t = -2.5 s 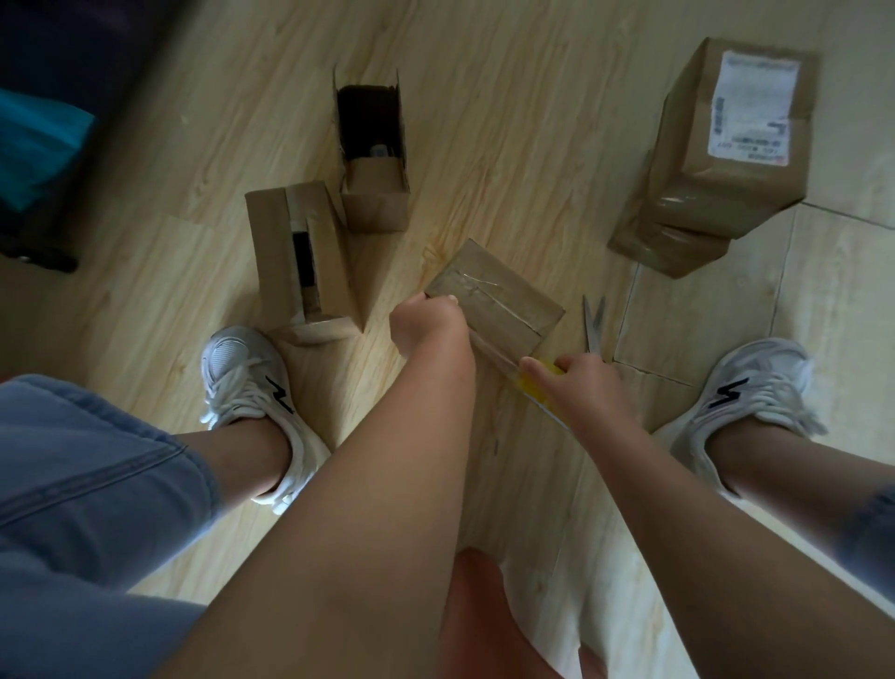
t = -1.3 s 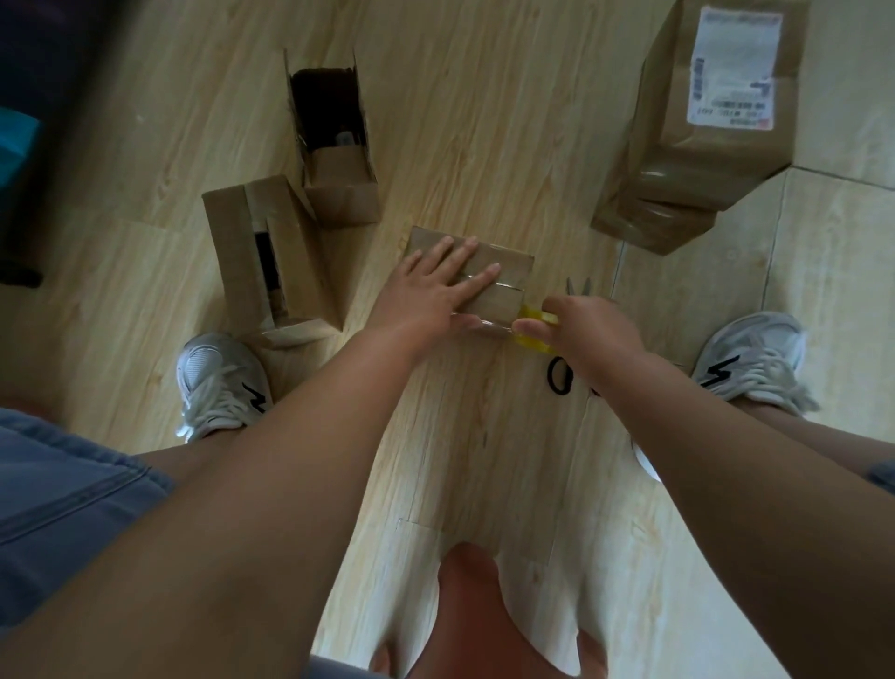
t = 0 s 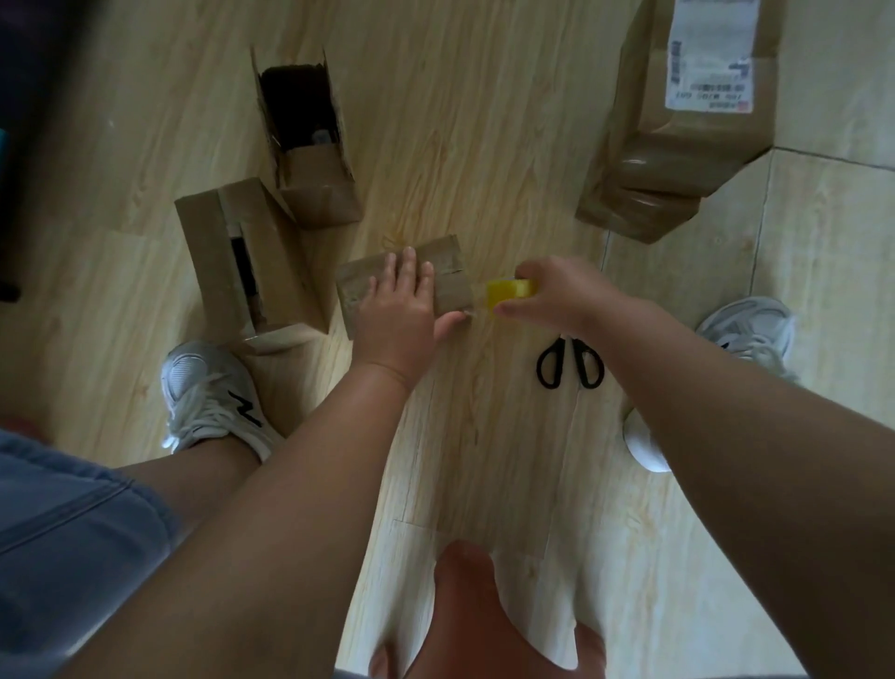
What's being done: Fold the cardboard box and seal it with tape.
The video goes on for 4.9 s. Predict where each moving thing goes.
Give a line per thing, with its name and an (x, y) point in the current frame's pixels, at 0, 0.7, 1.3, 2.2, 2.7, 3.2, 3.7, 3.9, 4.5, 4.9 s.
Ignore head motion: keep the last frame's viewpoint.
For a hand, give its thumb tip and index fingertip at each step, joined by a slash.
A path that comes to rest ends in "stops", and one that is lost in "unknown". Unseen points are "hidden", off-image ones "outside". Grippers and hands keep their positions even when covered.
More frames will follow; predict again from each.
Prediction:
small brown cardboard box: (406, 286) (406, 289) (402, 293) (402, 295) (403, 299) (401, 300) (397, 302) (396, 303) (389, 314) (391, 315)
black-handled scissors: (569, 347) (569, 347) (569, 337) (568, 328) (550, 407) (518, 354) (518, 350) (517, 354) (522, 361) (546, 345)
left hand: (458, 309)/(419, 258) (464, 302)/(419, 255) (453, 318)/(450, 286) (448, 316)/(451, 278) (438, 329)/(449, 268) (436, 331)/(449, 273) (430, 325)/(444, 281) (429, 326)/(442, 279) (430, 337)/(437, 298) (434, 335)/(427, 281)
right hand: (493, 305)/(511, 289) (503, 291)/(519, 241) (559, 349)/(578, 353) (532, 340)/(555, 349) (530, 401)/(547, 428) (496, 346)/(514, 382) (499, 346)/(540, 376) (495, 347)/(535, 380) (493, 358)/(542, 385) (546, 360)/(574, 366)

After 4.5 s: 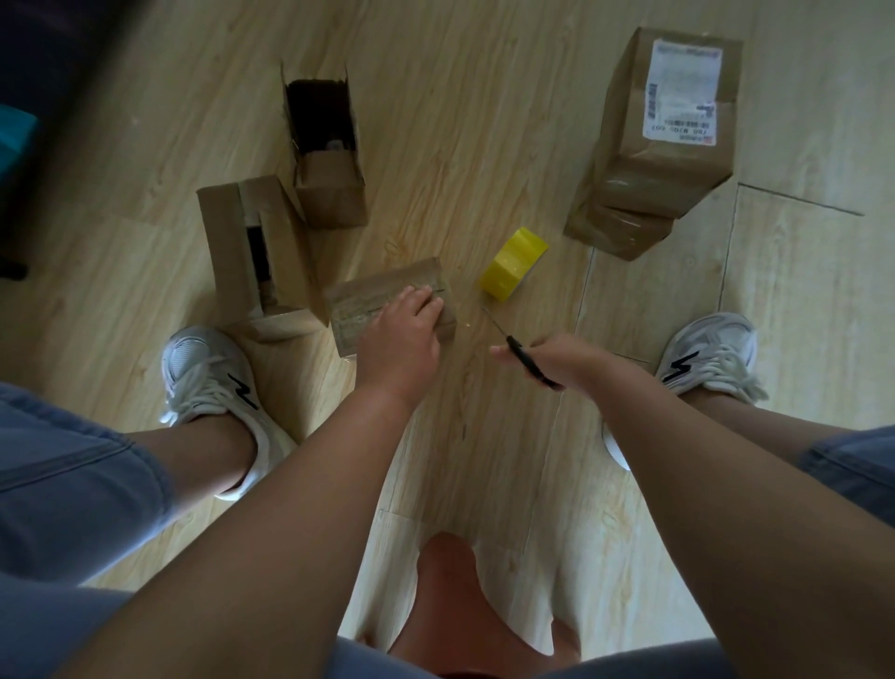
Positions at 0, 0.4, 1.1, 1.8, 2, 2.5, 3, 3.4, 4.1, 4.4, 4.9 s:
small brown cardboard box: (390, 305) (392, 306) (391, 306) (436, 305) (446, 304) (480, 294) (482, 295) (477, 315) (493, 245) (504, 261) (506, 274)
black-handled scissors: (512, 343) (534, 342) (531, 340) (543, 377) stops
left hand: (427, 328)/(435, 294) (431, 327)/(427, 277) (430, 331)/(427, 281) (464, 310)/(400, 236) (476, 308)/(411, 234) (495, 305)/(437, 229) (502, 310)/(447, 226) (504, 306)/(470, 265) (470, 307)/(428, 184) (514, 307)/(443, 199) (419, 186)/(439, 239)
right hand: (484, 350)/(528, 379) (532, 360)/(558, 368) (549, 362)/(554, 355) (498, 261)/(496, 263) (484, 268)/(490, 270) (510, 246)/(511, 235) (498, 243)/(510, 233) (504, 237)/(499, 242) (506, 238)/(540, 200) (527, 220)/(541, 199) (528, 229)/(517, 209)

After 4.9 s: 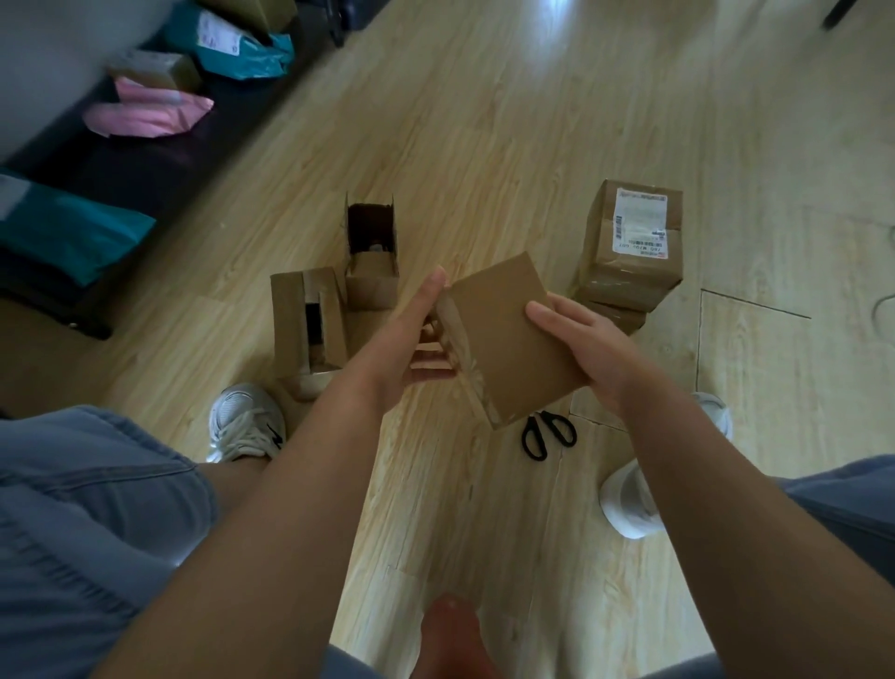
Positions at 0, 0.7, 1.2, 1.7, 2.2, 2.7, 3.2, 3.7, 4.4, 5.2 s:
small brown cardboard box: (510, 339) (478, 329) (516, 328) (486, 336) (490, 341) (483, 344) (489, 346) (461, 344) (454, 363) (466, 353)
left hand: (452, 275)/(461, 314) (409, 288)/(435, 330) (475, 349)/(481, 299) (458, 326)/(445, 292) (468, 324)/(443, 308) (480, 334)/(444, 326) (483, 337)/(447, 330) (460, 341)/(442, 353) (452, 366)/(425, 386) (463, 326)/(462, 305)
right hand: (526, 307)/(519, 295) (521, 311)/(519, 322) (567, 306)/(552, 339) (526, 344)/(527, 315) (513, 344)/(527, 303) (501, 331)/(515, 305) (498, 326)/(526, 304) (498, 345)/(516, 347) (493, 369)/(504, 355) (536, 317)/(542, 317)

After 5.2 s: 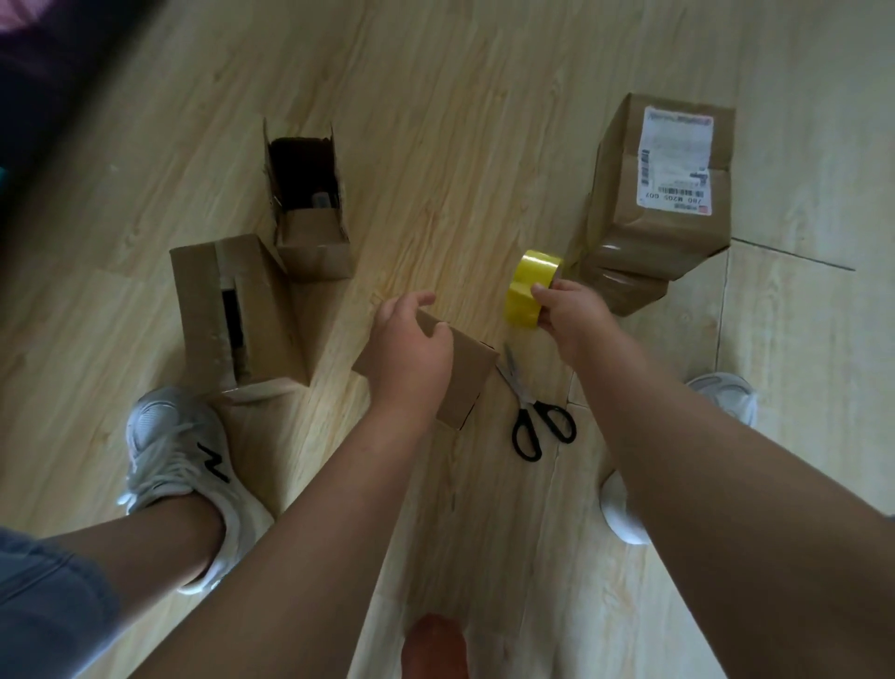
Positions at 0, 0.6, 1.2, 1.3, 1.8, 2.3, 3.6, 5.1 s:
yellow tape roll: (533, 288) (463, 380) (394, 446) (403, 445) (460, 524) (489, 429) (485, 514) (503, 397)
left hand: (434, 319)/(432, 287) (464, 247)/(430, 195) (376, 245)/(389, 252) (368, 246)/(381, 256) (416, 258)/(432, 259) (379, 273)/(412, 273) (350, 293)/(355, 300) (353, 305)/(352, 313)
right hand: (529, 291)/(537, 288) (491, 313)/(475, 315) (463, 346)/(455, 358) (470, 345)/(465, 354) (489, 378)/(480, 315) (491, 343)/(517, 284) (460, 377)/(493, 392) (494, 363)/(530, 391)

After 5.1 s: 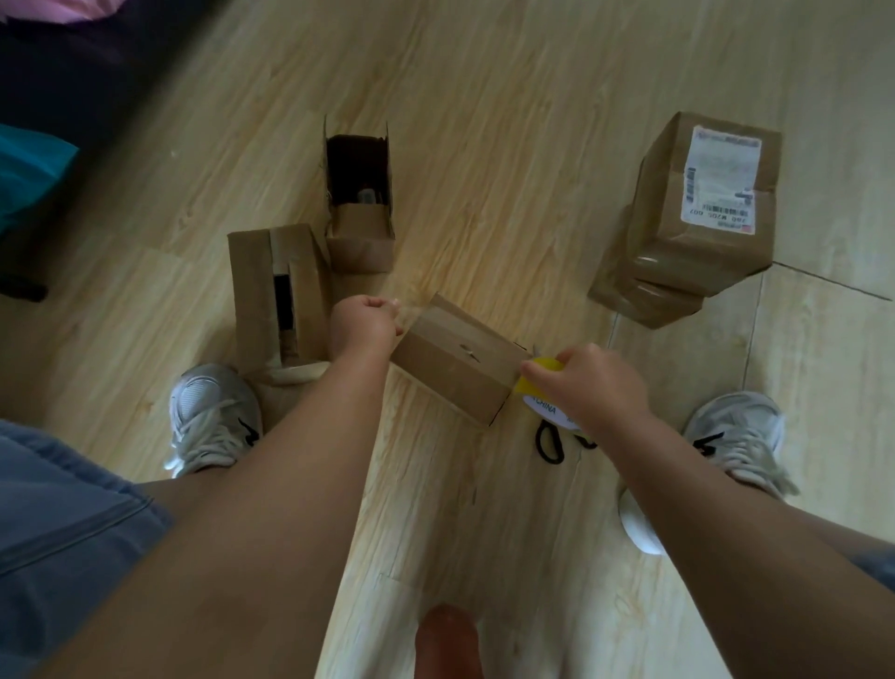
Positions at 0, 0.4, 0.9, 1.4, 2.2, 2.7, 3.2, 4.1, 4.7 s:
small brown cardboard box: (460, 358) (460, 358) (460, 358) (462, 359) (463, 359) (460, 358) (457, 358) (447, 339) (469, 364)
yellow tape roll: (548, 393) (537, 388) (534, 383) (532, 381) (530, 379) (526, 380) (526, 380) (535, 394) (567, 395)
left hand: (395, 299)/(394, 306) (398, 314)/(398, 317) (411, 323)/(399, 332) (451, 328)/(414, 298) (456, 333)/(410, 294) (460, 373)/(446, 324) (477, 386)/(470, 338) (469, 398)/(510, 321) (480, 417)/(504, 313)
right hand: (528, 364)/(562, 394) (519, 362)/(551, 387) (516, 363)/(550, 390) (515, 365)/(547, 394) (513, 364)/(542, 392) (510, 365)/(539, 392) (509, 368)/(538, 393) (516, 398)/(519, 397) (536, 394)/(566, 405)

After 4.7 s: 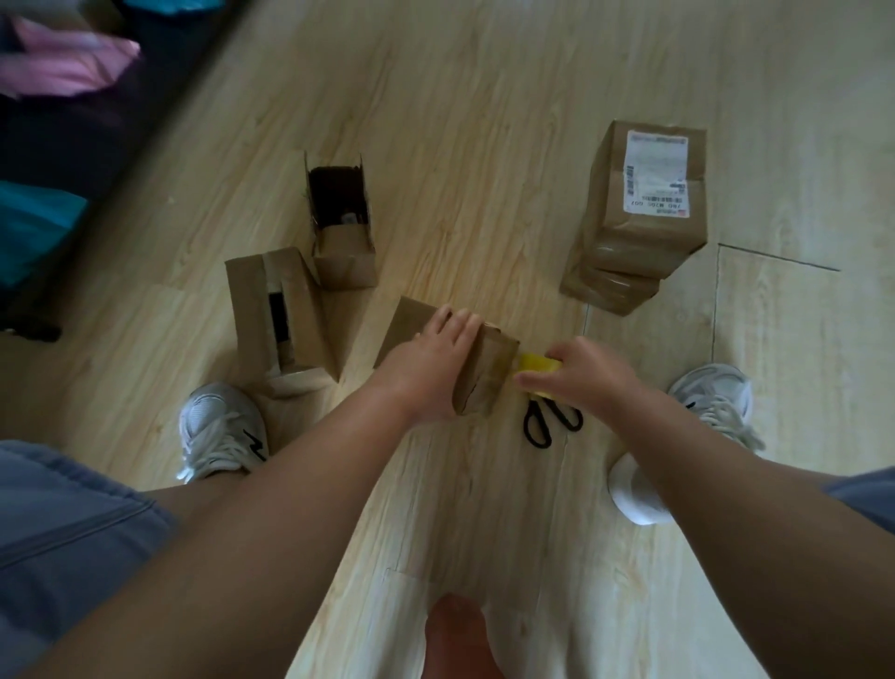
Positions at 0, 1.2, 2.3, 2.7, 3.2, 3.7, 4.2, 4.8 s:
small brown cardboard box: (450, 357) (448, 367) (440, 371) (436, 374) (439, 369) (438, 368) (424, 374) (420, 376)
yellow tape roll: (540, 375) (525, 367) (522, 401) (509, 407) (506, 403) (500, 398) (496, 352) (490, 343)
left hand: (463, 403)/(476, 307) (440, 424)/(434, 308) (418, 365)/(413, 342) (379, 336)/(412, 350) (457, 355)/(448, 311) (458, 357)/(447, 309) (447, 350)/(439, 302) (450, 345)/(436, 323)
right hand: (512, 376)/(541, 385) (486, 342)/(528, 361) (494, 372)/(536, 402) (489, 376)/(525, 411) (483, 370)/(513, 406) (479, 368)/(503, 396) (494, 355)/(512, 319) (544, 385)/(556, 388)

